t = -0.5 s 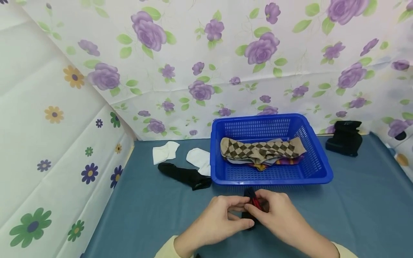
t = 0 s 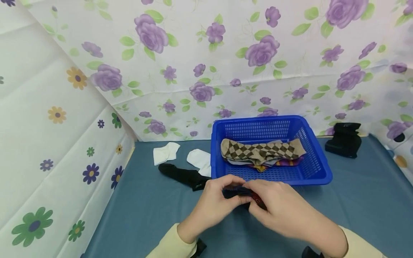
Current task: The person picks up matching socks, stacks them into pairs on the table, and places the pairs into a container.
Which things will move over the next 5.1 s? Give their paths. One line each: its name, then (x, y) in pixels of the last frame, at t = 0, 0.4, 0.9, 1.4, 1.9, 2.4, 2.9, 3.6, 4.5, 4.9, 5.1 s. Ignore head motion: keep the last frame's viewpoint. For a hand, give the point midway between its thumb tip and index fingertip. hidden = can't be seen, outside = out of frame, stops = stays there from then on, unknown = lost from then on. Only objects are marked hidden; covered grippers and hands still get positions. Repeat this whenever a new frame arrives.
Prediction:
navy sock pair with red marks: (240, 193) (237, 177) (245, 156) (254, 139) (264, 139) (266, 143) (263, 146) stops
left hand: (246, 188) (247, 177) (226, 167) (222, 139) (234, 139) (234, 140) (237, 146) (236, 140) (199, 157) (206, 175) (208, 179)
right hand: (241, 195) (236, 171) (259, 135) (274, 127) (279, 131) (277, 134) (274, 146) (276, 141) (331, 145) (328, 148) (329, 153)

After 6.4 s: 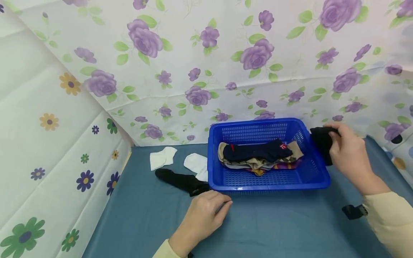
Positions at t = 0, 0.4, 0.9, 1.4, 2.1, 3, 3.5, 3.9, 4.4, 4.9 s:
black ankle sock: (323, 143) (268, 168) (254, 187) (252, 188) (251, 180) (246, 189) (239, 195) (238, 194) (238, 203) (238, 220)
left hand: (229, 200) (247, 180) (240, 171) (242, 172) (245, 179) (247, 173) (233, 187) (218, 179) (211, 190) (213, 203)
right hand: (324, 129) (276, 144) (251, 169) (242, 172) (253, 168) (245, 165) (242, 194) (249, 194) (263, 197) (269, 219)

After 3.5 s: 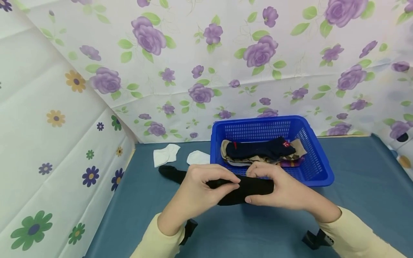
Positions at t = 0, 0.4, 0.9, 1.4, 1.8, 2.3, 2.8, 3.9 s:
black ankle sock: (242, 191) (236, 184) (237, 193) (238, 213) (244, 210) (244, 210) (238, 207) (252, 225)
left hand: (236, 183) (221, 176) (214, 186) (215, 199) (213, 197) (218, 208) (207, 188) (183, 179)
right hand: (245, 191) (252, 190) (265, 194) (272, 216) (264, 221) (267, 218) (264, 216) (264, 221)

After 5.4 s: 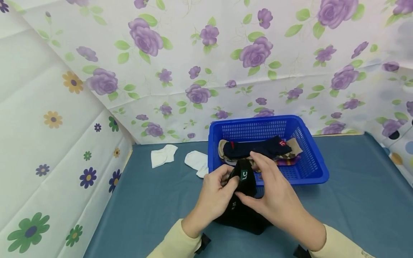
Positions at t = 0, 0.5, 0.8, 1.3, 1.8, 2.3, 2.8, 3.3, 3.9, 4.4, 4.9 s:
black ankle sock: (243, 185) (248, 182) (250, 183) (249, 184) (251, 186) (258, 180) (245, 189) (239, 189) (245, 194) (244, 210) (245, 212)
left hand: (236, 175) (244, 175) (242, 174) (241, 174) (244, 176) (233, 189) (223, 197) (209, 196) (206, 185) (208, 198) (208, 203)
right hand: (241, 175) (250, 165) (253, 165) (248, 165) (250, 167) (266, 158) (266, 167) (268, 180) (270, 191) (268, 209) (265, 207)

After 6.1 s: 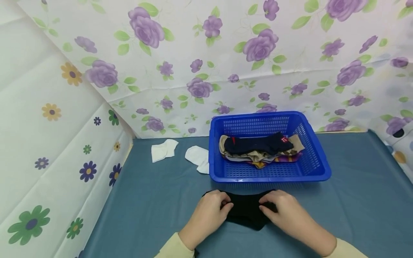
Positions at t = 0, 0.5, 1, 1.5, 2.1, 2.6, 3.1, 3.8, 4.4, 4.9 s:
black ankle sock: (245, 209) (244, 209) (244, 209) (244, 208) (244, 210) (243, 212) (246, 209) (255, 165) (259, 137) (256, 141)
left hand: (228, 203) (229, 208) (224, 205) (212, 194) (210, 197) (210, 199) (210, 196) (216, 158) (228, 131) (228, 131)
right hand: (256, 205) (250, 211) (254, 208) (266, 192) (264, 200) (263, 204) (267, 201) (279, 156) (279, 126) (275, 131)

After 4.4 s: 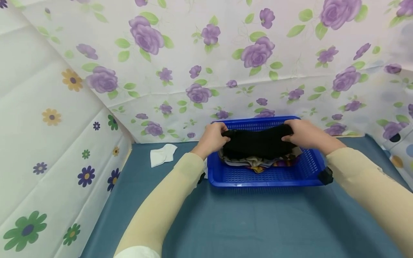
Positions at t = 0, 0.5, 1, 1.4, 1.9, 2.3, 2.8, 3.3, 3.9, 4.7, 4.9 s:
white sock: (193, 159) (193, 159) (193, 159) (193, 159) (193, 159) (193, 159) (193, 159) (193, 159) (193, 159) (202, 159) (204, 168)
left hand: (227, 136) (226, 136) (231, 140) (230, 151) (230, 146) (229, 129) (218, 154) (227, 184) (195, 161) (202, 170) (204, 177)
right hand: (277, 131) (274, 136) (272, 141) (275, 149) (273, 145) (272, 136) (276, 158) (275, 181) (265, 198) (259, 213) (256, 213)

